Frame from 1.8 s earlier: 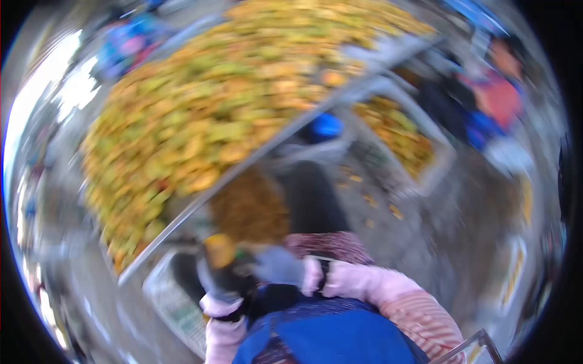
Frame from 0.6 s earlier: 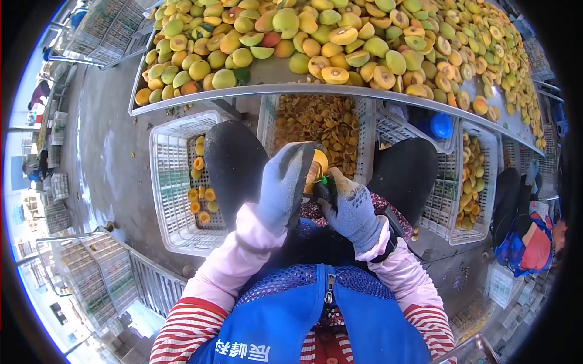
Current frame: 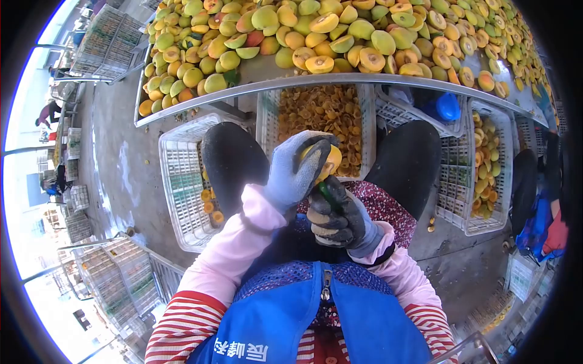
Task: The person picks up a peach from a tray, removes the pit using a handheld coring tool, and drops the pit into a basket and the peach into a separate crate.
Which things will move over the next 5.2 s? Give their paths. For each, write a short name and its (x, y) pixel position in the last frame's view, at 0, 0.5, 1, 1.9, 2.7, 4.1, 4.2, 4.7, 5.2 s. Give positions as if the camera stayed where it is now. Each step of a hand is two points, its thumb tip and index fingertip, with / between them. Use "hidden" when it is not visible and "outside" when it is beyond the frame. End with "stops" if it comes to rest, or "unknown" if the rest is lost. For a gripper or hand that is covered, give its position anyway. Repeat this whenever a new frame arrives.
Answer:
green-handled coring tool: (324, 189) (326, 170) (352, 113) (326, 129) (319, 158) (314, 159) (308, 155) (305, 117) (295, 135)
yellow peach half: (326, 161) (171, 141) hidden hidden hidden hidden hidden hidden hidden
yellow peach half: (320, 64) (320, 64) (343, 19) (305, 125) (315, 123) (177, 129) hidden hidden hidden
yellow-green peach half: (215, 84) (215, 84) (215, 84) (215, 84) (215, 84) (215, 84) (215, 84) (224, 73) (282, 117)
left hand: (326, 148)/(330, 141) (173, 139)/(159, 132) (339, 69)/(331, 39) (315, 145)/(317, 116) (312, 124)/(317, 123) (185, 124)/(181, 119) (184, 131)/(171, 125) (226, 58)/(233, 64) (273, 108)/(281, 102)
right hand: (332, 177)/(329, 208) (334, 160)/(323, 181) (361, 116)/(339, 127) (313, 139)/(325, 130) (311, 175)/(314, 155) (324, 151)/(309, 172) (316, 145)/(298, 168) (317, 115)/(294, 131) (288, 152)/(293, 127)

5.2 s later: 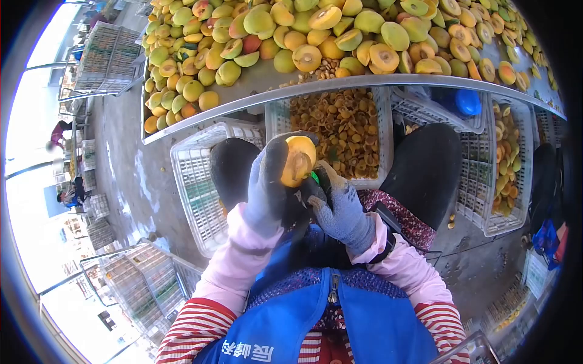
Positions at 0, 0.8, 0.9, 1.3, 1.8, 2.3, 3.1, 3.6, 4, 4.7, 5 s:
green-handled coring tool: (313, 177) (326, 195) (324, 193) (327, 192) (325, 198) (334, 203) (320, 199) (340, 212) (350, 186) (339, 142) (338, 147)
yellow-green peach half: (297, 160) (317, 190) (321, 187) (333, 186) (327, 195) (342, 196) (291, 202) (303, 202) (184, 177) hidden hidden
orange-yellow peach half: hidden hidden hidden hidden hidden hidden hidden hidden hidden (286, 133) (318, 152)
left hand: (285, 157)/(295, 139) (322, 193)/(323, 161) (321, 189)/(321, 159) (333, 168)/(339, 162) (335, 175)/(341, 176) (336, 177)/(347, 171) (313, 195)/(292, 168) (270, 179)/(309, 175) (183, 173)/(175, 168) (270, 119)/(287, 127) (298, 136)/(317, 135)
right hand: (306, 199)/(311, 166) (319, 215)/(321, 183) (316, 215)/(315, 190) (323, 208)/(316, 188) (322, 212)/(313, 199) (338, 201)/(322, 226) (314, 210)/(311, 201) (316, 225)/(318, 206) (340, 196)/(336, 182) (324, 154)/(328, 137) (327, 161)/(329, 143)

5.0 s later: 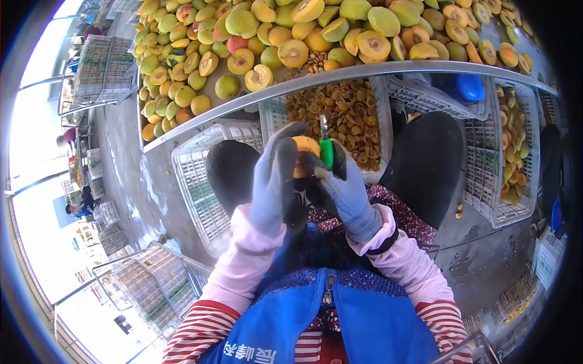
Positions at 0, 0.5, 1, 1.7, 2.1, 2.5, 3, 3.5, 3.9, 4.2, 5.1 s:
green-handled coring tool: (326, 147) (320, 191) (325, 190) (335, 205) (370, 189) (326, 194) (335, 192) (345, 170) (324, 160) (328, 155) (323, 180)
orange-yellow peach half: (305, 155) (307, 182) (319, 191) (341, 200) (314, 185) (275, 189) (282, 190) (189, 192) hidden hidden hidden
yellow-green peach half: (227, 87) (227, 87) (227, 87) (227, 87) (227, 87) (227, 87) (227, 87) (227, 87) (224, 81) (271, 94) (312, 169)
peach pit with flesh: hidden (304, 183) (317, 192) (352, 177) (373, 167) hidden hidden hidden hidden hidden hidden
peach pit with flesh: hidden hidden hidden hidden hidden hidden hidden hidden hidden (274, 101) (314, 168)
left hand: (281, 140)/(304, 135) (274, 165)/(306, 157) (323, 181)/(329, 164) (345, 186)/(351, 176) (311, 167)/(324, 158) (288, 192)/(280, 167) (277, 188)/(281, 164) (194, 189)/(189, 179) (239, 84)/(215, 81) (273, 111)/(266, 84) (301, 174)/(300, 142)
right hand: (315, 163)/(317, 143) (314, 213)/(326, 188) (323, 212)/(325, 187) (343, 215)/(323, 226) (367, 181)/(357, 211) (330, 211)/(315, 207) (315, 213)/(311, 194) (341, 174)/(323, 186) (322, 163)/(308, 174) (328, 150)/(310, 166) (314, 202)/(316, 173)

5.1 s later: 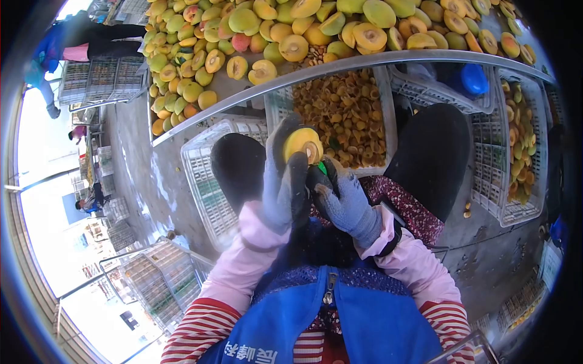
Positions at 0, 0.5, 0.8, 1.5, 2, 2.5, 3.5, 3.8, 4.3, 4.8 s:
green-handled coring tool: (321, 167) (321, 175) (315, 180) (317, 180) (321, 175) (325, 174) (327, 180) (325, 181) (326, 173) (329, 184)
yellow-green peach half: (303, 147) (309, 155) (304, 170) (308, 169) (307, 166) (320, 162) (314, 164) (319, 166) (323, 151) (328, 163)
peach pit with flesh: (310, 151) (306, 164) (304, 171) (308, 170) (309, 165) hidden hidden hidden hidden (325, 166)
left hand: (295, 156)/(297, 127) (304, 148)/(309, 133) (309, 165)/(312, 144) (313, 166)/(312, 146) (314, 173)/(316, 140) (312, 155)/(315, 136) (314, 155)/(319, 144) (326, 155)/(329, 148) (331, 147)/(334, 134) (318, 143)/(336, 145)
right hand: (311, 187)/(314, 160) (312, 194)/(307, 176) (309, 200)/(311, 178) (312, 198)/(311, 181) (316, 194)/(321, 171) (321, 196)/(315, 177) (317, 203)/(314, 182) (317, 200)/(311, 187) (339, 159)/(321, 193) (338, 175)/(329, 202)

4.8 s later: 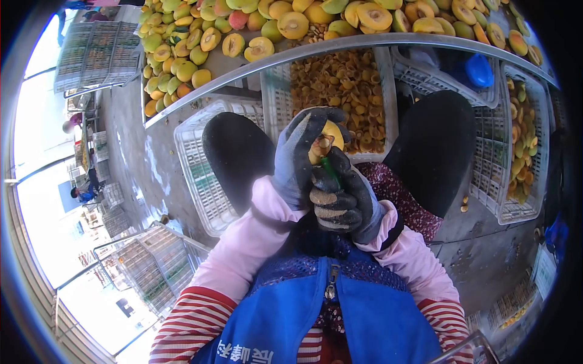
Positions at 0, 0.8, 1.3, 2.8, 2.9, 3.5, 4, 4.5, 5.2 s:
green-handled coring tool: (326, 165) (317, 162) (337, 124) (326, 176) (330, 172) (332, 168) (331, 177) (333, 171) (359, 147)
yellow-green peach half: (259, 49) (259, 49) (257, 45) (313, 158) (319, 154) (333, 151) (333, 148) (336, 149) (295, 139)
peach pit with flesh: (322, 145) (311, 139) hidden hidden hidden hidden hidden hidden hidden
peach pit with flesh: hidden hidden (256, 42) (313, 164) (319, 160) hidden hidden (332, 153) (357, 129)
left hand: (316, 118)/(336, 122) (199, 143)/(193, 129) (266, 51)/(248, 35) (299, 146)/(310, 129) (313, 138)/(327, 127) (328, 135)/(337, 124) (343, 134)/(353, 130) (336, 137)/(353, 136) (264, 109)/(302, 121)
right hand: (336, 155)/(326, 184) (327, 150)/(307, 182) (341, 124)/(322, 135) (312, 200)/(318, 164) (316, 194)/(320, 161) (338, 173)/(314, 194) (341, 164)/(334, 201) (346, 163)/(339, 195) (369, 140)/(356, 161)

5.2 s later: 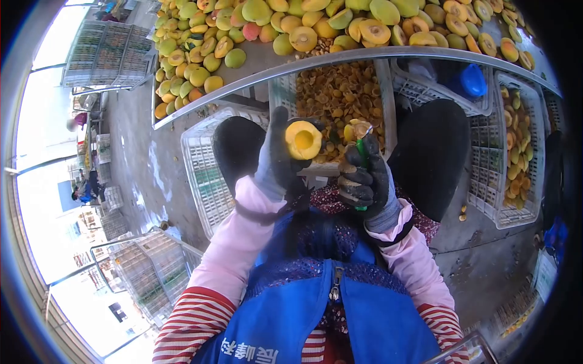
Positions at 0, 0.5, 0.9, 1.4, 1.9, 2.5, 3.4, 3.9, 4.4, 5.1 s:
green-handled coring tool: (361, 146) (329, 151) (334, 127) (324, 143) (330, 155) (334, 175) (333, 169) (331, 167) (328, 174) (336, 168)
yellow-green peach half: (235, 58) (235, 58) (246, 51) (310, 125) (316, 139) (328, 160) (337, 151) (336, 151) (329, 159) (339, 153)
peach pit with flesh: (359, 129) (326, 136) hidden hidden hidden hidden hidden hidden hidden hidden
left hand: (276, 110)/(310, 123) (208, 90)/(207, 86) (256, 54)/(246, 46) (286, 99)/(317, 106) (303, 122)/(319, 122) (329, 137)/(336, 139) (333, 134)/(342, 130) (333, 139)/(338, 133) (324, 140)/(334, 143) (337, 137)/(341, 136)
right hand: (369, 140)/(358, 157) (334, 148)/(316, 157) (341, 129)/(322, 139) (319, 162)/(329, 135) (324, 175)/(333, 143) (324, 196)/(325, 171) (329, 192)/(320, 174) (333, 186)/(325, 174) (328, 187)/(314, 177) (341, 186)/(322, 178)

